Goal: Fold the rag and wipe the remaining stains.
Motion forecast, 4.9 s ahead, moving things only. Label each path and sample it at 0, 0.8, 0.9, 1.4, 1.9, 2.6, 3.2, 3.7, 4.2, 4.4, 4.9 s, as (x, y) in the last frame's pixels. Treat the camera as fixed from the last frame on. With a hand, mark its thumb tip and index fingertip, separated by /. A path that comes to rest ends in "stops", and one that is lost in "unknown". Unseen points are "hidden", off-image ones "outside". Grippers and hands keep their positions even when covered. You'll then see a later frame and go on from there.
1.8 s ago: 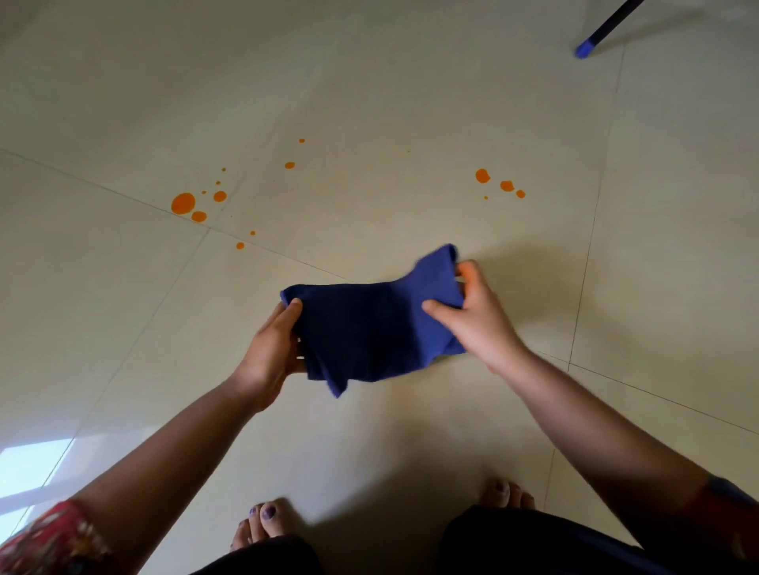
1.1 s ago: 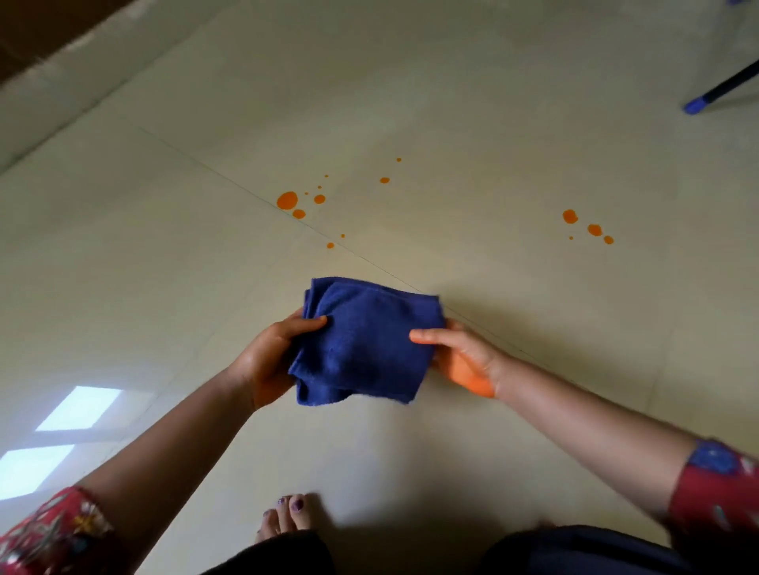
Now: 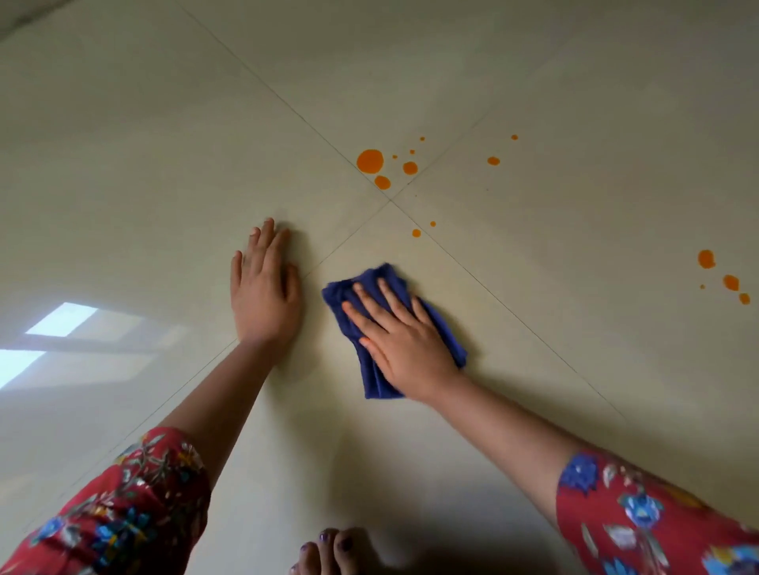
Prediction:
blue cloth rag: (390, 332) (334, 246) (336, 191) (337, 181) (328, 126) (309, 95) (454, 121) (496, 175) (514, 157) (556, 204) (552, 209)
left hand: (286, 268)/(282, 231) (289, 264)/(278, 228) (289, 265)/(280, 226) (294, 263)/(283, 227) (293, 176)/(280, 142) (299, 178)/(285, 143) (319, 179)/(307, 148) (421, 189)/(415, 156) (425, 201)/(421, 164) (423, 200)/(421, 164) (419, 199)/(422, 163)
right hand: (364, 335)/(350, 301) (306, 249)/(297, 222) (311, 198)/(304, 171) (313, 188)/(302, 164) (303, 127)/(291, 105) (283, 90)/(272, 71) (427, 120)/(421, 102) (473, 169)/(472, 145) (486, 152)/(489, 126) (532, 201)/(525, 179) (526, 212)/(517, 184)

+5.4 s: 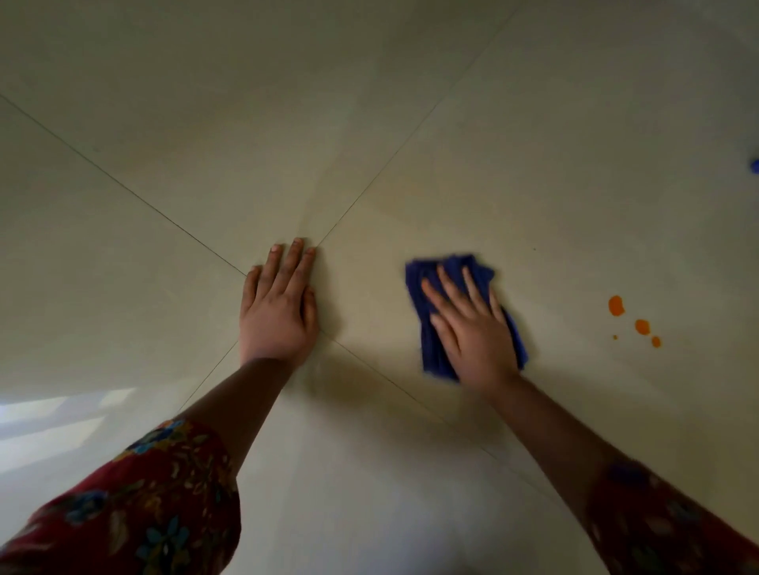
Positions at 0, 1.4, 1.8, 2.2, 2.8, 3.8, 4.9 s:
blue cloth rag: (463, 317) (657, 468) (672, 408) (703, 402) (671, 341) (615, 370) (607, 321)
left hand: (306, 290)/(307, 248) (548, 463)/(549, 390) (557, 447)/(543, 384) (553, 432)/(539, 364) (557, 434)/(537, 368) (504, 396)/(477, 351) (497, 397)/(489, 352)
right hand: (436, 311)/(428, 278) (625, 457)/(626, 405) (636, 396)/(646, 358) (671, 388)/(676, 352) (647, 325)/(658, 300) (578, 384)/(570, 341) (577, 318)/(583, 282)

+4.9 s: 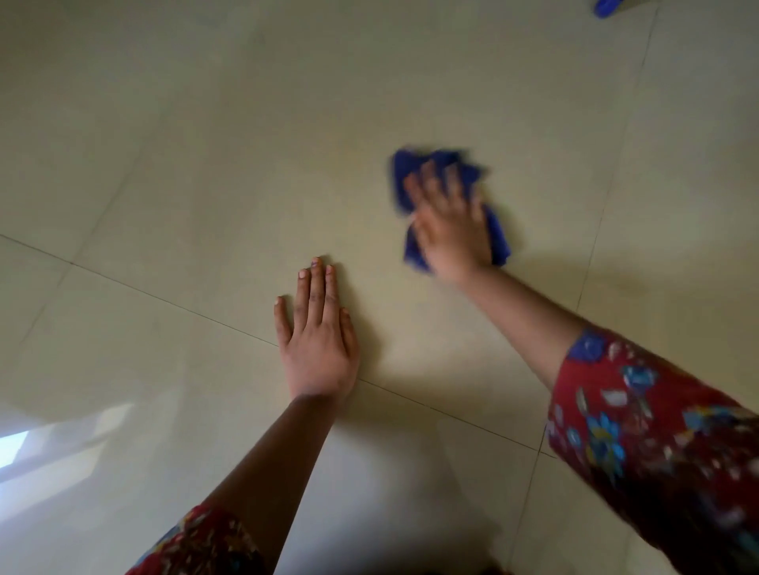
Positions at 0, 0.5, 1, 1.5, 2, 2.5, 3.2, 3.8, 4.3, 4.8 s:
blue cloth rag: (446, 210) (394, 175) (328, 190) (489, 140) (373, 235) (454, 239) (310, 326) (456, 394) (619, 549) (661, 535)
left hand: (336, 312)/(320, 269) (337, 311)/(321, 270) (336, 311)/(321, 270) (339, 312)/(323, 270) (339, 313)/(324, 271) (340, 313)/(327, 270) (262, 393)/(244, 357) (367, 348)/(372, 326) (491, 421)/(506, 391) (561, 459)/(582, 431)
right hand: (415, 214)/(414, 175) (367, 175)/(360, 152) (302, 204)/(280, 181) (459, 135)/(469, 104) (342, 250)/(333, 216) (425, 244)/(425, 204) (280, 349)/(265, 309) (421, 406)/(415, 361) (578, 538)/(589, 488) (613, 534)/(633, 487)

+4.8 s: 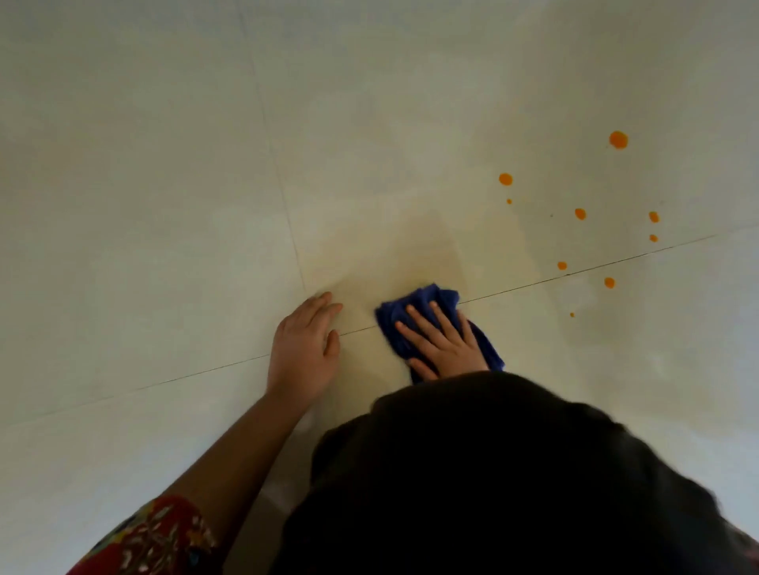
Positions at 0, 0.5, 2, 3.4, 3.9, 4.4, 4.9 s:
blue cloth rag: (434, 336) (435, 291) (619, 313) (608, 327) (617, 308) (605, 285) (614, 263)
left hand: (331, 335)/(337, 306) (368, 268)/(383, 252) (489, 243)/(495, 241) (514, 272)/(520, 247) stops
right hand: (410, 358)/(402, 318) (412, 296)/(406, 267) (627, 302)/(619, 284) (588, 304)/(588, 298) (592, 290)/(594, 282) (582, 265)/(580, 258) (596, 240)/(599, 234)

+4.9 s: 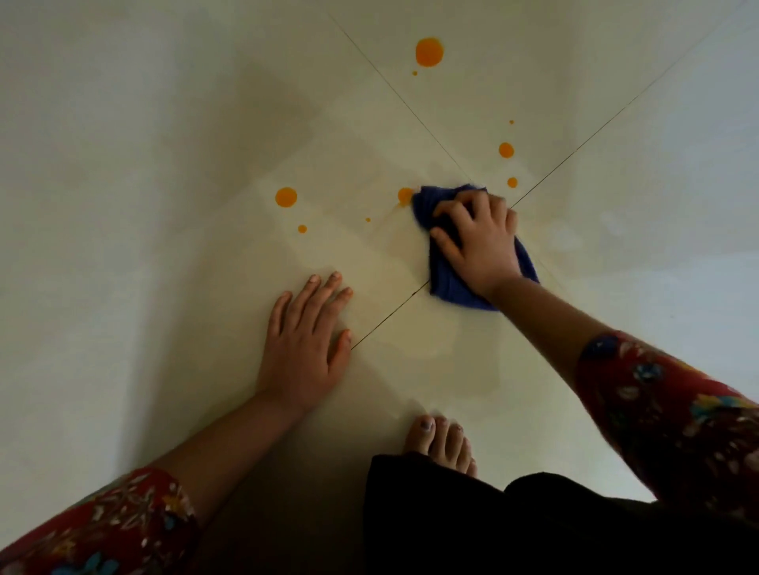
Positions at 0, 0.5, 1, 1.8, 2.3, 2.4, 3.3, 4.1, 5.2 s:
blue cloth rag: (471, 247) (510, 244) (489, 198) (468, 176) (421, 245) (419, 296) (313, 270) (399, 192) (449, 99)
left hand: (344, 330)/(343, 288) (408, 241)/(381, 168) (411, 241)/(385, 162) (400, 236)/(379, 165) (250, 249)/(221, 203) (250, 249)/(224, 204) (232, 249)/(218, 205) (289, 174)/(270, 137) (320, 165)/(304, 119)
right hand: (437, 227)/(443, 211) (476, 224)/(484, 208) (457, 184)/(463, 159) (436, 164)/(441, 130) (390, 248)/(378, 212) (393, 308)/(365, 283) (281, 272)/(266, 236) (369, 178)/(379, 138) (414, 96)/(412, 63)

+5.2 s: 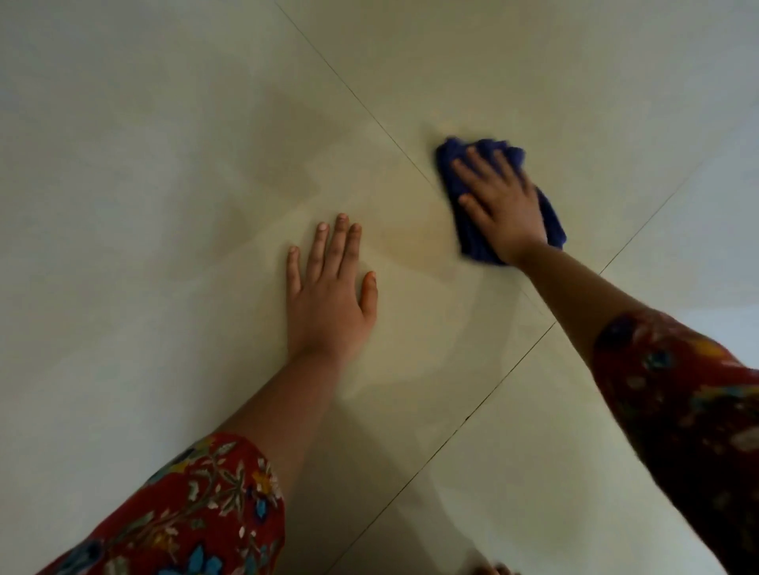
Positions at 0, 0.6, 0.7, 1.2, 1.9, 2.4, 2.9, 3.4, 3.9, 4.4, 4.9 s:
blue cloth rag: (496, 203) (455, 236) (449, 270) (461, 286) (487, 315) (554, 285) (525, 227) (509, 237) (565, 184) (420, 165) (559, 223)
left hand: (364, 274)/(348, 225) (363, 274)/(348, 226) (363, 273)/(348, 224) (380, 278)/(373, 249) (446, 315)/(464, 280) (416, 291)/(402, 253) (407, 299)/(397, 249) (396, 214)/(382, 168) (397, 219)/(383, 172) (396, 221)/(382, 181) (395, 217)/(384, 182)
right hand: (460, 198)/(455, 164) (425, 233)/(418, 199) (419, 276)/(401, 240) (486, 259)/(503, 227) (510, 328)/(517, 306) (557, 287)/(568, 302) (505, 222)/(515, 186) (495, 238)/(495, 201) (549, 176)/(560, 144) (415, 178)/(397, 151) (538, 226)/(540, 191)

